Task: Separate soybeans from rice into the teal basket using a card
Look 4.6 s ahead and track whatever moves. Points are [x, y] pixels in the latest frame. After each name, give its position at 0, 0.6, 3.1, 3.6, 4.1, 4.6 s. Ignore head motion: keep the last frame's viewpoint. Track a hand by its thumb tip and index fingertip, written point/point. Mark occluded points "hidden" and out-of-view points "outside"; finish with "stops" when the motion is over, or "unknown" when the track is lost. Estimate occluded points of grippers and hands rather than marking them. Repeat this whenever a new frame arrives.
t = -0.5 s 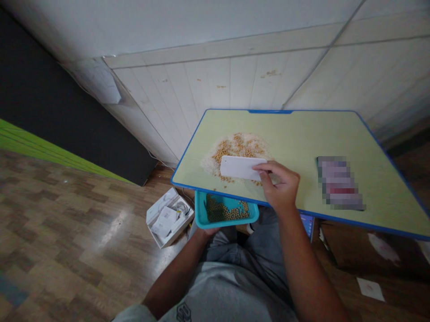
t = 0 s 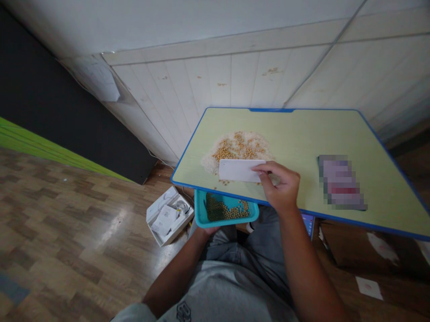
left hand: [207, 197]/[222, 193] [208, 194]/[220, 191] [216, 193]/[227, 185] [213, 194]/[221, 194] [212, 194]/[225, 187] [209, 194]/[220, 193]
right hand: [261, 171]/[251, 172] [259, 171]/[249, 173] [250, 177]/[245, 175] [257, 171]/[250, 170] stops

